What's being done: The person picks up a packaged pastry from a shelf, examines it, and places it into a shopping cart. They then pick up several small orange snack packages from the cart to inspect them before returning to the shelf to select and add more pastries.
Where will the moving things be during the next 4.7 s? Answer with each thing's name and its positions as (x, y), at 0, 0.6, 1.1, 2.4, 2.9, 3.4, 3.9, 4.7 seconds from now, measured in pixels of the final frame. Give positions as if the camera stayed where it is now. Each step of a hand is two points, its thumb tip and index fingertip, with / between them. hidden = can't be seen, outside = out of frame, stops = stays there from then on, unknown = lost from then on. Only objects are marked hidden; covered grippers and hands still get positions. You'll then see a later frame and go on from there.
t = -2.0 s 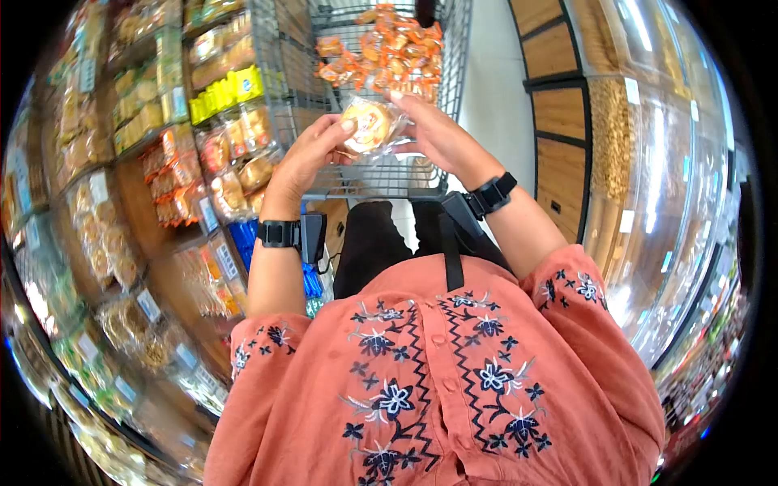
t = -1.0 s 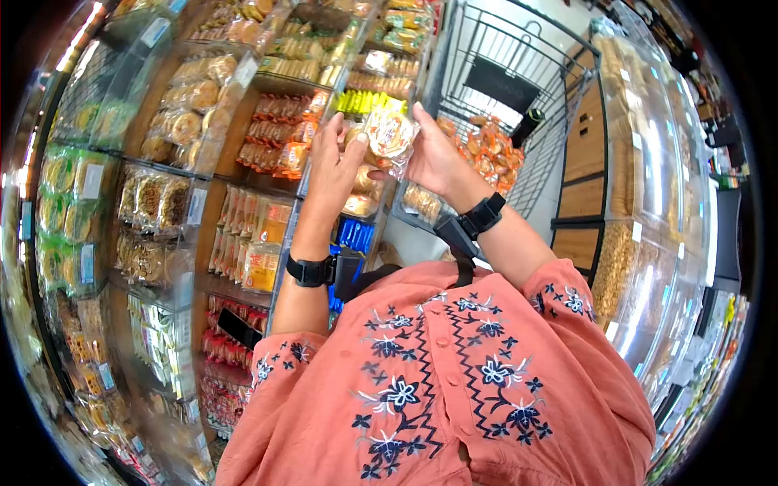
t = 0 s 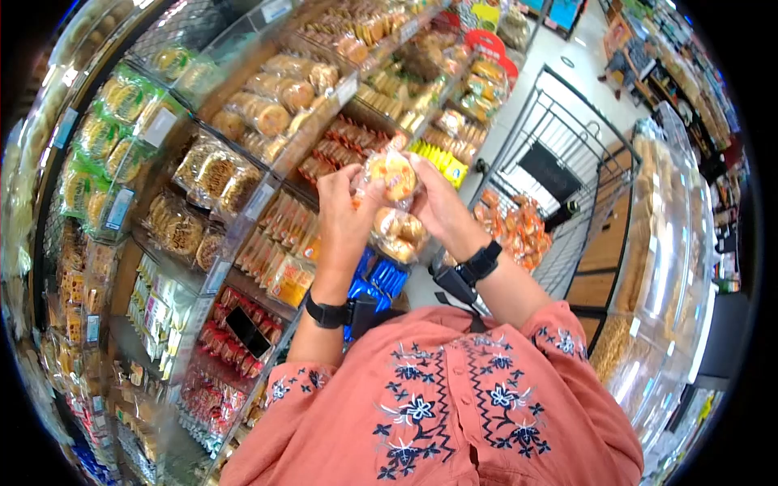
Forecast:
round pastry in clear wrapper: (389, 176) (361, 154) (314, 79) (304, 90) (268, 121) (268, 121) (268, 121) hidden
round pastry in clear wrapper: hidden (390, 161) (394, 158) (396, 165) (345, 154) (300, 160) (281, 151) (240, 116)
round pastry in clear wrapper: hidden hidden hidden (379, 161) (337, 155) (288, 168) (273, 170) (282, 192)
left hand: (377, 182)/(357, 169) (348, 147)/(343, 142) (305, 75)/(297, 68) (301, 85)/(290, 81) (350, 164)/(319, 137) (273, 171)/(273, 152) (258, 176)/(273, 161) (266, 194)/(279, 186)
right hand: (415, 157)/(401, 155) (398, 145)/(392, 140) (407, 146)/(401, 140) (413, 153)/(402, 142) (360, 138)/(355, 127) (303, 143)/(293, 146) (287, 141)/(278, 136) (241, 105)/(244, 99)

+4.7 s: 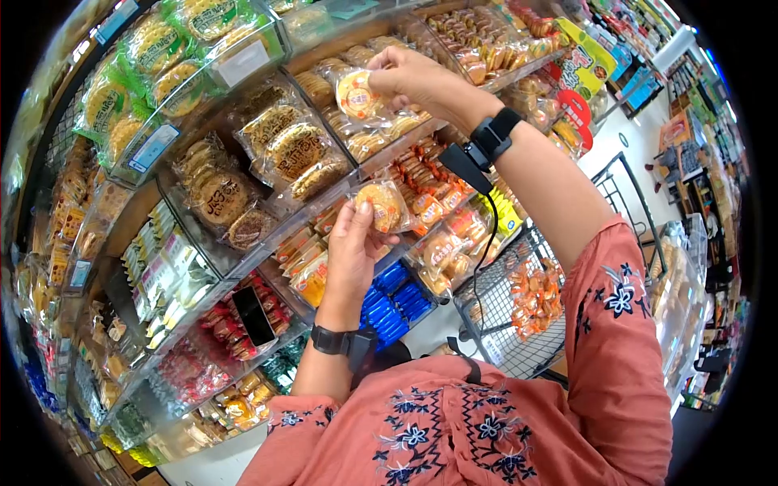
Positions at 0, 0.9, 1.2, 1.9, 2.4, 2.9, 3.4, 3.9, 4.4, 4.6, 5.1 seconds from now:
round pastry in clear wrapper: (359, 95) (327, 79) (330, 83) (328, 84) hidden hidden hidden hidden hidden hidden hidden
round pastry in clear wrapper: (379, 208) (374, 232) (376, 228) (373, 224) (381, 197) (365, 94) (338, 85) (323, 85) (325, 90) (327, 94) hidden
left hand: (362, 203)/(375, 197) (360, 228)/(370, 221) (362, 224)/(371, 219) (362, 219)/(369, 217) (368, 200)/(368, 190) (351, 222)/(361, 216) (353, 242)/(361, 237) (354, 247)/(362, 244) (355, 247)/(363, 245) (357, 249)/(364, 247) (361, 255)/(368, 254)
right hand: (369, 84)/(368, 77) (333, 87)/(321, 70) (341, 88)/(332, 81) (335, 95)/(332, 82) (359, 174)/(373, 167) (366, 82)/(364, 76) (329, 88)/(335, 78) (330, 100)/(334, 95) (333, 102)/(337, 102) (334, 98)/(339, 101) (333, 106)/(332, 107)

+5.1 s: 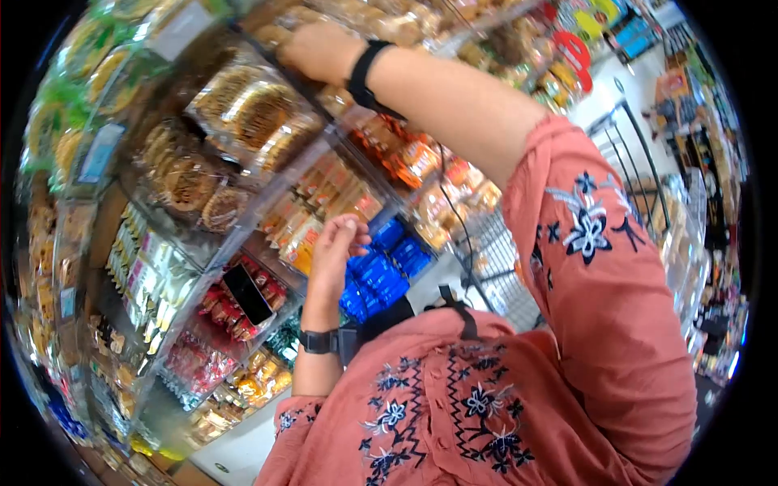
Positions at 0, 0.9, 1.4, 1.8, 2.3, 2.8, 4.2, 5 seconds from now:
round pastry in clear wrapper: hidden hidden hidden (481, 255) (482, 257) (547, 284) (554, 287) (562, 286)
round pastry in clear wrapper: hidden hidden hidden hidden hidden (535, 278) (482, 255) (522, 265)
left hand: (350, 222)/(357, 219) (527, 249)/(522, 253) (496, 259)/(490, 255) (485, 266)/(485, 255) (490, 269)/(491, 254) (550, 277)/(548, 269) (489, 257)/(488, 249) (526, 264)/(520, 256)
right hand: (299, 57)/(298, 58) (580, 291)/(570, 288) (583, 334)/(573, 333) (555, 316)/(546, 314) (543, 310)/(535, 309) (554, 292)/(544, 287) (564, 293)/(553, 282) (571, 291)/(563, 281)

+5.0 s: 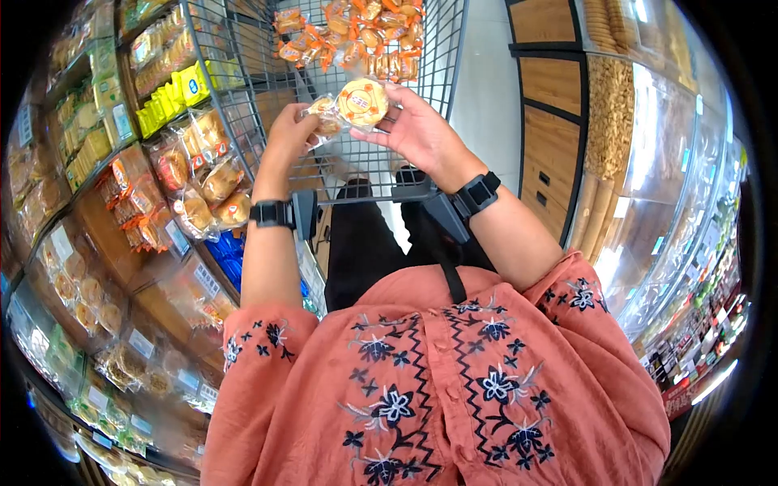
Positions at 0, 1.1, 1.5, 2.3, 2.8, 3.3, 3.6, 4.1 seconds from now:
round pastry in clear wrapper: (362, 103) (192, 239) (165, 325) (144, 383) (109, 391) (78, 375) (82, 365) (92, 357)
round pastry in clear wrapper: (321, 119) (184, 358) (166, 349) (150, 397) (116, 400) (83, 379) (86, 368) (96, 360)
left hand: (317, 118)/(311, 111) (187, 370)/(151, 346) (146, 364)/(127, 331) (140, 403)/(125, 380) (116, 413)/(103, 384) (85, 382)/(72, 378) (89, 372)/(76, 367) (96, 367)/(82, 357)
right hand: (391, 89)/(372, 83) (201, 201)/(158, 216) (140, 308)/(137, 295) (131, 397)/(126, 368) (109, 405)/(101, 382) (91, 354)/(89, 346) (89, 335)/(87, 331) (85, 321)/(84, 316)

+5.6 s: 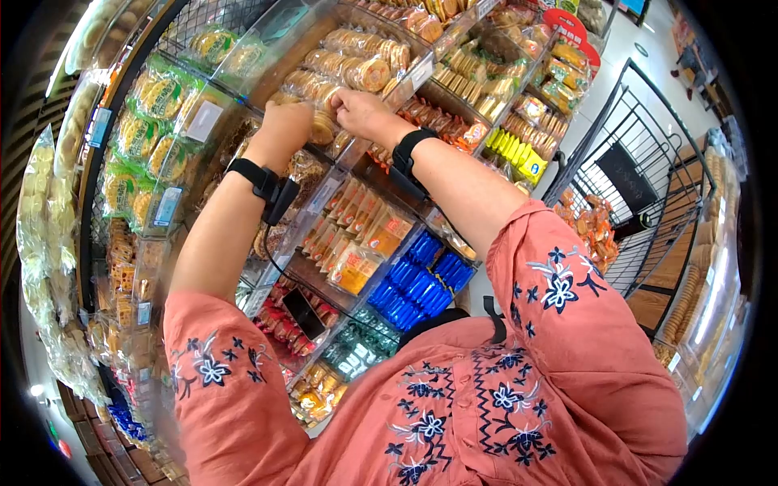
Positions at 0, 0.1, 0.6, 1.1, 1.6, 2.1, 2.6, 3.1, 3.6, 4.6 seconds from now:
round pastry in clear wrapper: hidden hidden hidden (519, 256) (519, 256) (522, 258) (522, 259) (573, 283) (570, 288) (567, 287)
left hand: (304, 128)/(302, 113) (307, 129)/(302, 116) (317, 132)/(303, 123) (504, 185)/(496, 159) (549, 256)/(544, 247) (534, 253)/(530, 243) (530, 257)/(529, 251) (578, 267)/(577, 268) (533, 244)/(528, 239) (520, 260)/(521, 253)
right hand: (339, 111)/(335, 107) (340, 113)/(335, 111) (345, 99)/(339, 97) (611, 207)/(600, 197) (608, 301)/(600, 299) (592, 292)/(584, 291) (581, 294)/(574, 293) (592, 282)/(582, 279) (583, 288)/(578, 287) (582, 290)/(575, 285)

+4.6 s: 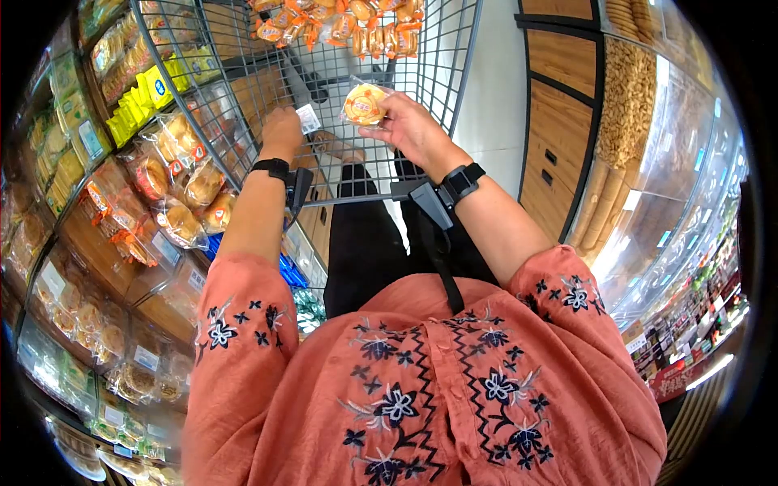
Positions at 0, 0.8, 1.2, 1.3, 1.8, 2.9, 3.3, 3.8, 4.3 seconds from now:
round pastry in clear wrapper: (366, 104) (356, 84) (349, 91) (357, 93) (372, 99) (298, 115) (120, 320) (118, 373) (117, 367)
round pastry in clear wrapper: (287, 125) (312, 119) (333, 123) (345, 125) (373, 132) (317, 200) (172, 376) (149, 398) (145, 393)
round pastry in clear wrapper: hidden hidden hidden (269, 132) (267, 121) (182, 307) (146, 418) (146, 435) (133, 414)
left hand: (294, 125)/(289, 114) (300, 105)/(305, 91) (321, 111)/(319, 100) (336, 115)/(330, 105) (281, 107)/(266, 102) (166, 270)/(165, 240) (122, 383)/(112, 360) (125, 415)/(113, 394) (115, 383)/(111, 372)
right hand: (380, 101)/(370, 94) (370, 84)/(361, 79) (357, 94)/(353, 86) (359, 96)/(356, 89) (375, 100)/(374, 97) (311, 136)/(278, 121) (131, 353)/(116, 321) (118, 392)/(113, 371) (118, 390)/(115, 361)

